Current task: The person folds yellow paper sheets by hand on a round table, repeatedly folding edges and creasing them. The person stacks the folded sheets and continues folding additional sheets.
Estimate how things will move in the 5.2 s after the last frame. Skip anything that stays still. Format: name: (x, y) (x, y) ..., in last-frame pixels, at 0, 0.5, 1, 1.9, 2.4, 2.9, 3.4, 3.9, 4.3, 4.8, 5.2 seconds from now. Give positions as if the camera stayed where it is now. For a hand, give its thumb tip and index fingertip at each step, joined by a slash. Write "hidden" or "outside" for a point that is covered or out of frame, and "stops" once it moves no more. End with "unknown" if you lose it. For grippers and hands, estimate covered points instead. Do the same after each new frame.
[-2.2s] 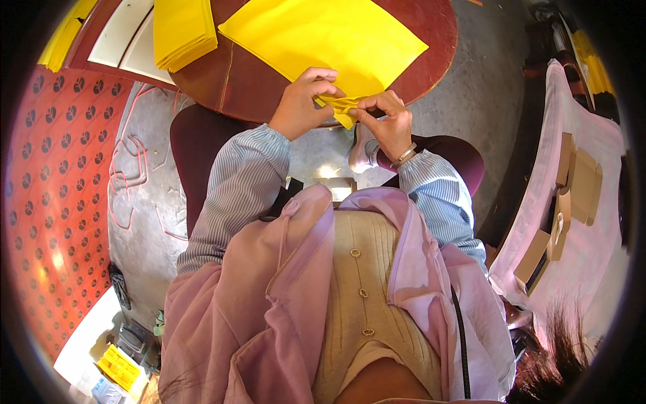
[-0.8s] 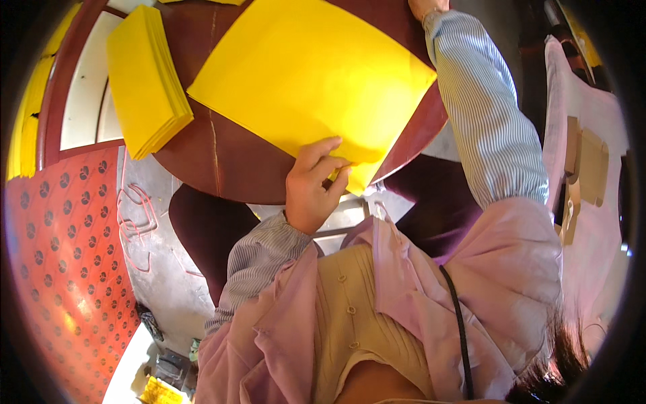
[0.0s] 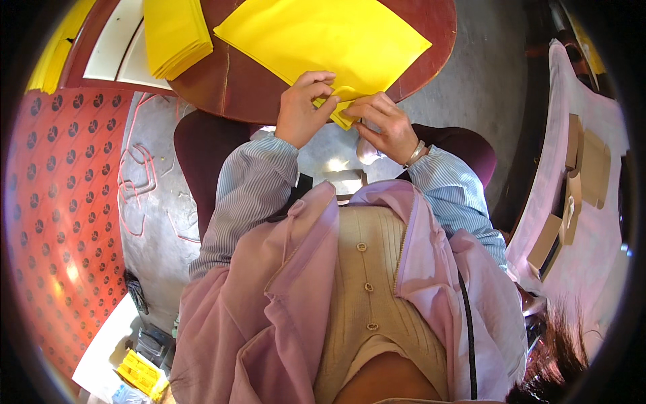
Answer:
right hand: (357, 125)/(351, 115) (355, 110)/(356, 103) (353, 109)/(359, 101) (355, 109)/(361, 101) (356, 108)/(363, 96) (358, 109)/(360, 100) (355, 108)/(362, 100) (358, 109)/(361, 101) (357, 110)/(363, 104) (357, 111)/(363, 105) (358, 109)/(361, 100)

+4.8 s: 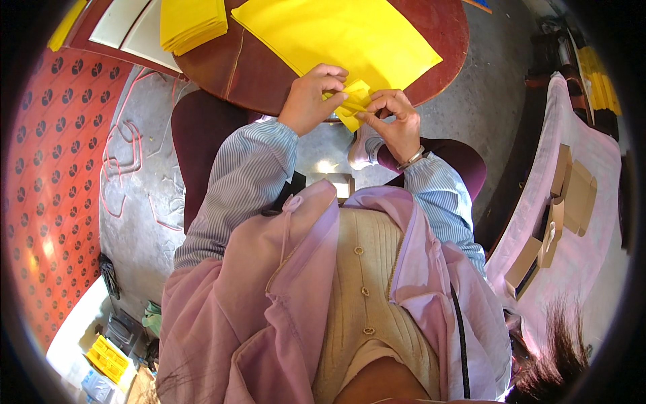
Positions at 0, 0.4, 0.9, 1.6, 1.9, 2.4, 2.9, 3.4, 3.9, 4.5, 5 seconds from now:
left hand: (343, 96)/(339, 90) (343, 97)/(341, 91) (347, 95)/(344, 90) (348, 93)/(348, 88) (349, 101)/(347, 91) (348, 116)/(353, 105) (346, 98)/(353, 88) (341, 86)/(333, 74) (339, 87)/(339, 81) (335, 98)/(347, 95) (345, 110)/(351, 95)
right hand: (361, 115)/(369, 110) (363, 113)/(367, 105) (363, 115)/(367, 108) (372, 106)/(372, 101) (371, 93)/(374, 88) outside (399, 95)/(402, 87) (366, 117)/(366, 104) (368, 123)/(364, 105) (365, 113)/(367, 107) (363, 108)/(369, 102)

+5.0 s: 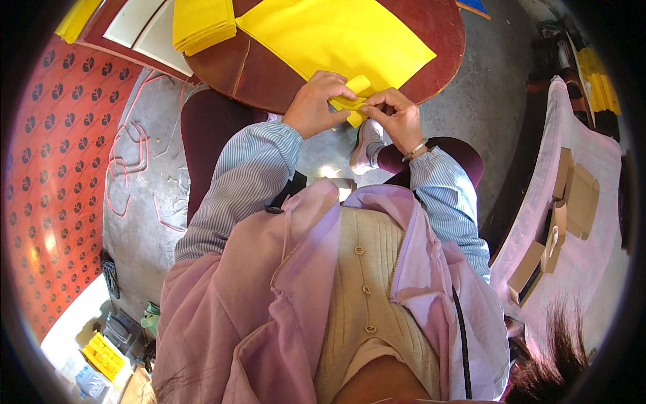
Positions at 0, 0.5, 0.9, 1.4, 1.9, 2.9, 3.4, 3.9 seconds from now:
left hand: (346, 112)/(352, 97) (349, 99)/(347, 92) (344, 92)/(343, 84) (342, 103)/(344, 83) (343, 98)/(348, 85) (340, 110)/(351, 104) (340, 102)/(349, 101) (338, 101)/(348, 98)
right hand: (364, 109)/(369, 104) (365, 112)/(374, 100) (365, 108)/(369, 102) (364, 108)/(368, 102) (363, 88)/(370, 82) (424, 11)/(429, 3) (364, 127)/(360, 111) (364, 117)/(367, 110)

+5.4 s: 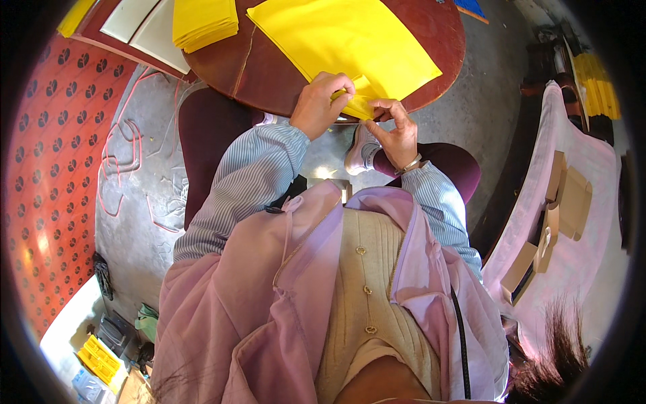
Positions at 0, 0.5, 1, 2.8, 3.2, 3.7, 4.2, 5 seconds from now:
left hand: (349, 96)/(347, 90) (344, 97)/(347, 96) (336, 110)/(354, 104) (344, 105)/(342, 96) (343, 97)/(348, 101) (336, 105)/(352, 101) (349, 105)/(348, 96) (339, 108)/(352, 99)
right hand: (364, 121)/(371, 107) (364, 120)/(370, 113) (364, 118)/(370, 112) outside (367, 130)/(368, 120) (366, 119)/(366, 113) (361, 122)/(370, 110) (362, 123)/(368, 116)

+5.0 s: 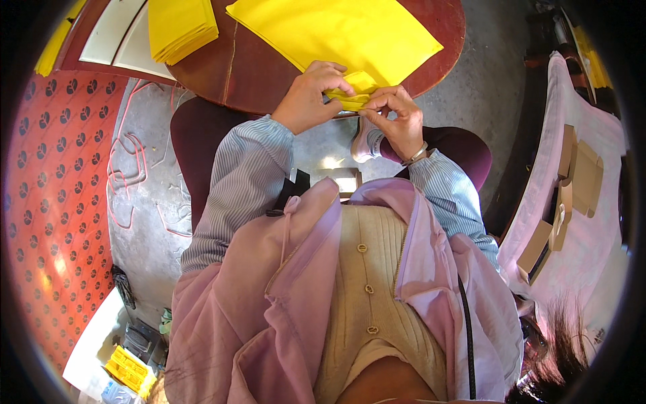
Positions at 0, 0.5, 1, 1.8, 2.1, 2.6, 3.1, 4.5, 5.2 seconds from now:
stack of large yellow paper sheets: (335, 30) (336, 31) (335, 31) (333, 28) (333, 28) (330, 27) (330, 28) (334, 29) (344, 47)
left hand: (337, 100)/(350, 90) (339, 107)/(351, 95) (340, 107)/(351, 97) (346, 99)/(346, 93) (348, 97)/(347, 89) (350, 97)/(347, 89) (350, 97)/(347, 90) (345, 106)/(351, 81) (379, 140)/(389, 132)
right hand: (363, 113)/(369, 105) (363, 113)/(370, 107) (363, 113)/(370, 106) (366, 112)/(373, 102) (366, 114)/(374, 102) (367, 114)/(371, 106) (368, 115)/(373, 108) (368, 115)/(372, 110) (402, 115)/(397, 110)

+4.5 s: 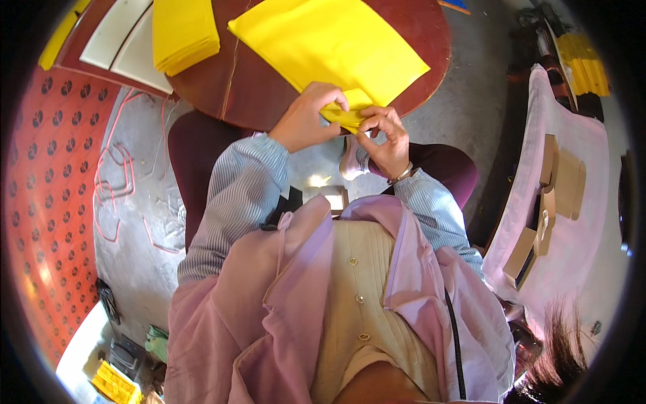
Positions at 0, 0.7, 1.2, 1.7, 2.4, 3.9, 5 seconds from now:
stack of large yellow paper sheets: (329, 50) (338, 68) (337, 83) (370, 91) outside (337, 46) (343, 48)
left hand: (337, 125)/(344, 101) (369, 158)/(379, 150) (274, 116)/(270, 105) (272, 58)/(290, 75) outside (284, 11)/(273, 9) (246, 63)/(244, 41)
right hand: (358, 134)/(362, 129) (390, 134)/(384, 129) (403, 125)/(402, 114) (434, 120)/(422, 111) (466, 58)/(460, 47) (399, 41)/(402, 41) (410, 78)/(419, 65)

